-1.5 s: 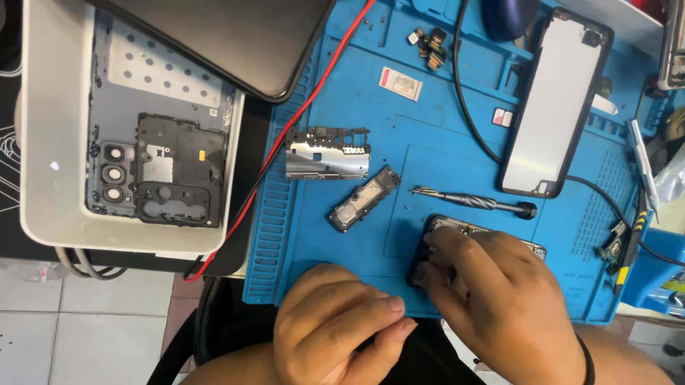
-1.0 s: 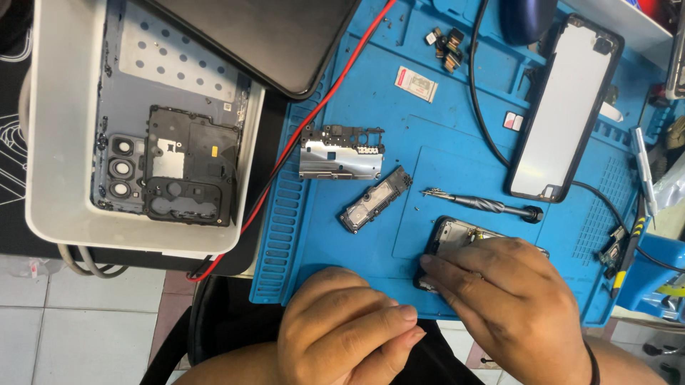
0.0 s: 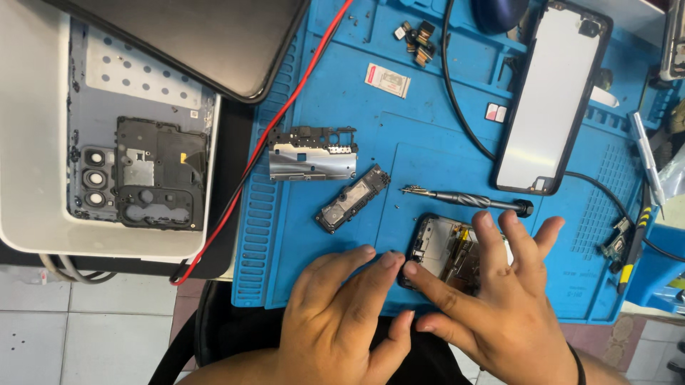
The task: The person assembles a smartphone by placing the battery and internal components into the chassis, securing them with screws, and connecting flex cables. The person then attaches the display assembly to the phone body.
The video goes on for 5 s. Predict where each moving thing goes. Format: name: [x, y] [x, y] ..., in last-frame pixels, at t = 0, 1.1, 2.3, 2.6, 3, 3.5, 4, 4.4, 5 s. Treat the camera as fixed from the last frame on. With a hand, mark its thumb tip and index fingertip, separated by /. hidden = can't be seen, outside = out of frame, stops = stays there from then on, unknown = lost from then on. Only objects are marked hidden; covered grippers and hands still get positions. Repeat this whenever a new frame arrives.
phone motherboard with copper shields: [464, 267] [464, 267] [464, 267] [464, 267] [464, 267] [464, 267] [464, 267] [462, 283] [465, 268]
left hand: [408, 314]/[388, 254] [411, 312]/[398, 259] [423, 314]/[404, 261] [422, 317]/[400, 259] [421, 313]/[401, 260] [429, 318]/[413, 271] [433, 343]/[402, 274] [428, 338]/[385, 262] [432, 350]/[413, 282]
right hand: [419, 320]/[412, 275] [408, 320]/[416, 270] [419, 342]/[424, 279] [421, 332]/[424, 278] [404, 340]/[417, 275] [496, 332]/[520, 284] [481, 338]/[521, 271] [452, 330]/[488, 253] [458, 308]/[500, 234]

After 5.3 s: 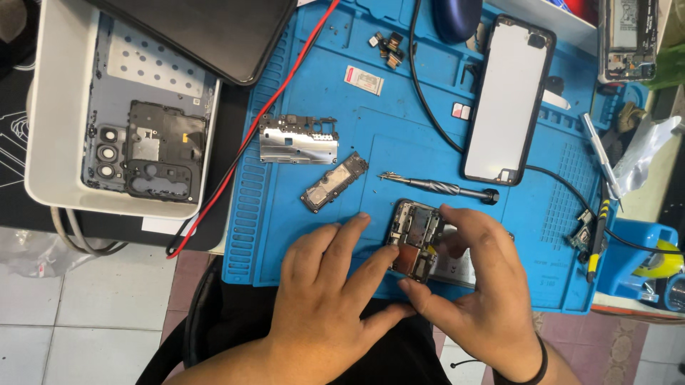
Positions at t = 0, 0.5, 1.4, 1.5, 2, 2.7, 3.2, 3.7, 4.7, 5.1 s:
left hand: [404, 314]/[392, 248] [407, 316]/[381, 245] [402, 313]/[386, 257] [400, 312]/[385, 256] [397, 306]/[387, 260] [400, 292]/[386, 258] [398, 282]/[391, 259] [403, 277]/[391, 262] [404, 280]/[390, 256] [402, 279]/[389, 257]
right hand: [408, 284]/[451, 210] [392, 281]/[421, 199] [399, 279]/[405, 200] [399, 277]/[404, 201] [400, 272]/[405, 201] [414, 275]/[416, 204] [415, 274]/[415, 215] [424, 249]/[418, 220] [415, 232]/[415, 211] [411, 225]/[412, 210]

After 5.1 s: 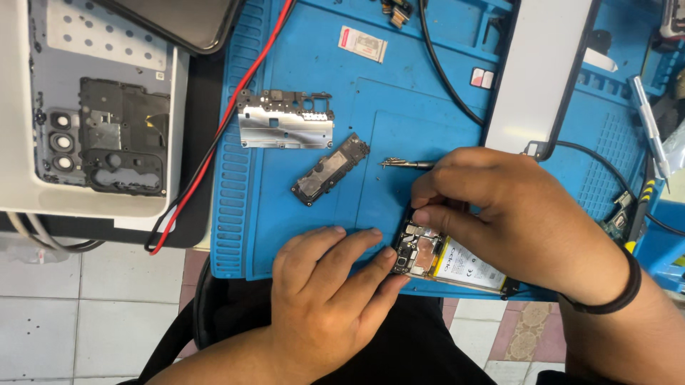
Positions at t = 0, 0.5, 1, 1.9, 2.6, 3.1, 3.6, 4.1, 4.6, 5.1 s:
phone motherboard with copper shields: [420, 245] [425, 244] [428, 240] [429, 219] [426, 224] [423, 226] [423, 222] [428, 223] [441, 227] [468, 228]
left hand: [406, 279]/[391, 256] [406, 276]/[398, 251] [414, 303]/[396, 251] [393, 301]/[384, 247] [412, 266]/[403, 230] [409, 263]/[402, 230] [408, 264]/[399, 232] [409, 261]/[403, 229] [410, 267]/[400, 230] [420, 266]/[404, 230]
right hand: [416, 221]/[417, 203] [423, 221]/[422, 207] [452, 240]/[456, 211] [485, 240]/[486, 189] [424, 195]/[417, 190] [413, 195]/[429, 187] [433, 191]/[428, 191] [429, 200]/[434, 180] [425, 275]/[465, 199] [448, 262]/[500, 187]

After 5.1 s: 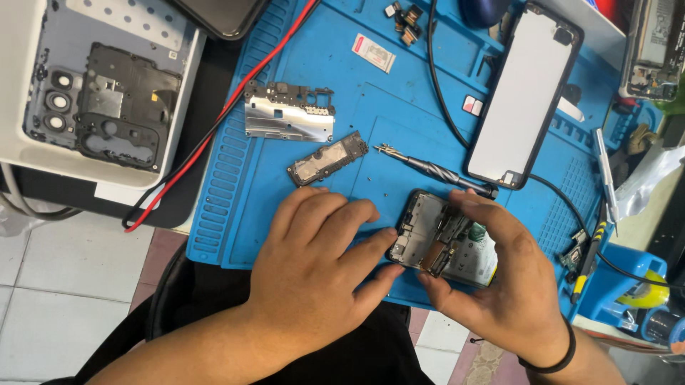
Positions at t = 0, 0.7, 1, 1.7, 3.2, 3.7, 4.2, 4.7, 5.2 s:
phone motherboard with copper shields: [445, 243] [448, 239] [455, 243] [457, 253] [415, 233] [416, 234] [415, 239] [416, 241] [415, 235]
left hand: [397, 274]/[386, 237] [402, 274]/[388, 238] [399, 289]/[394, 245] [407, 296]/[403, 239] [391, 265]/[390, 234] [389, 263]/[387, 236] [391, 264]/[395, 236] stops
right hand: [423, 274]/[478, 206] [428, 276]/[488, 201] [432, 284]/[501, 209] [430, 290]/[513, 222] [420, 249]/[418, 211] [434, 230]/[417, 213] [425, 230]/[407, 215] [417, 230]/[400, 219] [423, 217]/[414, 206]

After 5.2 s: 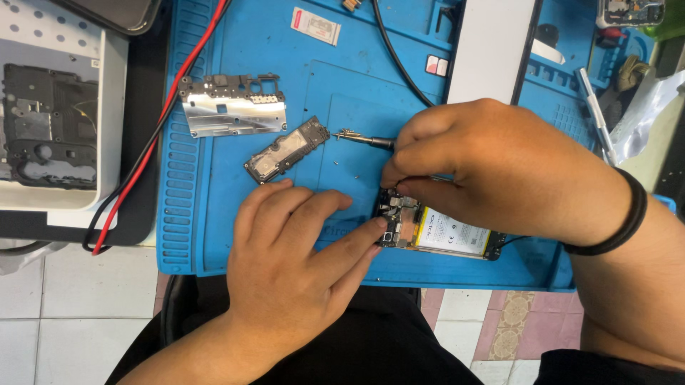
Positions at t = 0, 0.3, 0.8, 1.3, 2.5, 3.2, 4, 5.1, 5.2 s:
left hand: [378, 250]/[377, 224] [377, 252]/[380, 226] [380, 254]/[374, 226] [378, 246]/[373, 225] [393, 274]/[378, 214] [400, 274]/[387, 199] [406, 285]/[385, 193] [410, 283]/[385, 196] [409, 278]/[384, 193]
right hand: [402, 197]/[391, 187] [397, 212]/[396, 190] [397, 236]/[391, 189] [398, 234]/[389, 190] [399, 257]/[382, 175] [394, 271]/[408, 198] [408, 284]/[423, 221] [400, 267]/[412, 221] [397, 267]/[411, 220]

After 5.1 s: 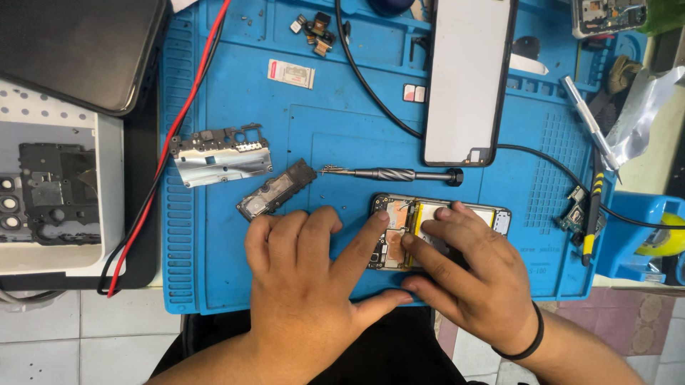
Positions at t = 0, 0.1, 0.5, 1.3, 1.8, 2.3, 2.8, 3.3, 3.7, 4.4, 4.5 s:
open phone chassis with battery: [438, 234] [438, 234] [438, 234] [438, 234] [438, 234] [438, 234] [438, 234] [447, 220] [444, 203] [428, 280] [431, 293]
phone motherboard with copper shields: [390, 232] [390, 232] [390, 232] [390, 232] [390, 232] [390, 232] [390, 232] [408, 198] [433, 165] [445, 248] [449, 263]
left hand: [410, 302]/[377, 220] [409, 297]/[376, 217] [407, 292]/[377, 218] [406, 290]/[377, 217] [407, 296]/[376, 214] [406, 299]/[378, 216] [402, 298]/[376, 217] [405, 281]/[335, 188] [414, 235]/[402, 171] [427, 279]/[433, 243] [433, 296]/[439, 258]
right hand: [403, 284]/[409, 239] [399, 284]/[409, 238] [400, 285]/[418, 234] [398, 283]/[405, 236] [399, 280]/[409, 221] [406, 268]/[409, 223] [423, 282]/[433, 206] [419, 265]/[474, 187] [407, 233]/[475, 189] [453, 280]/[450, 244] [455, 289]/[453, 258]

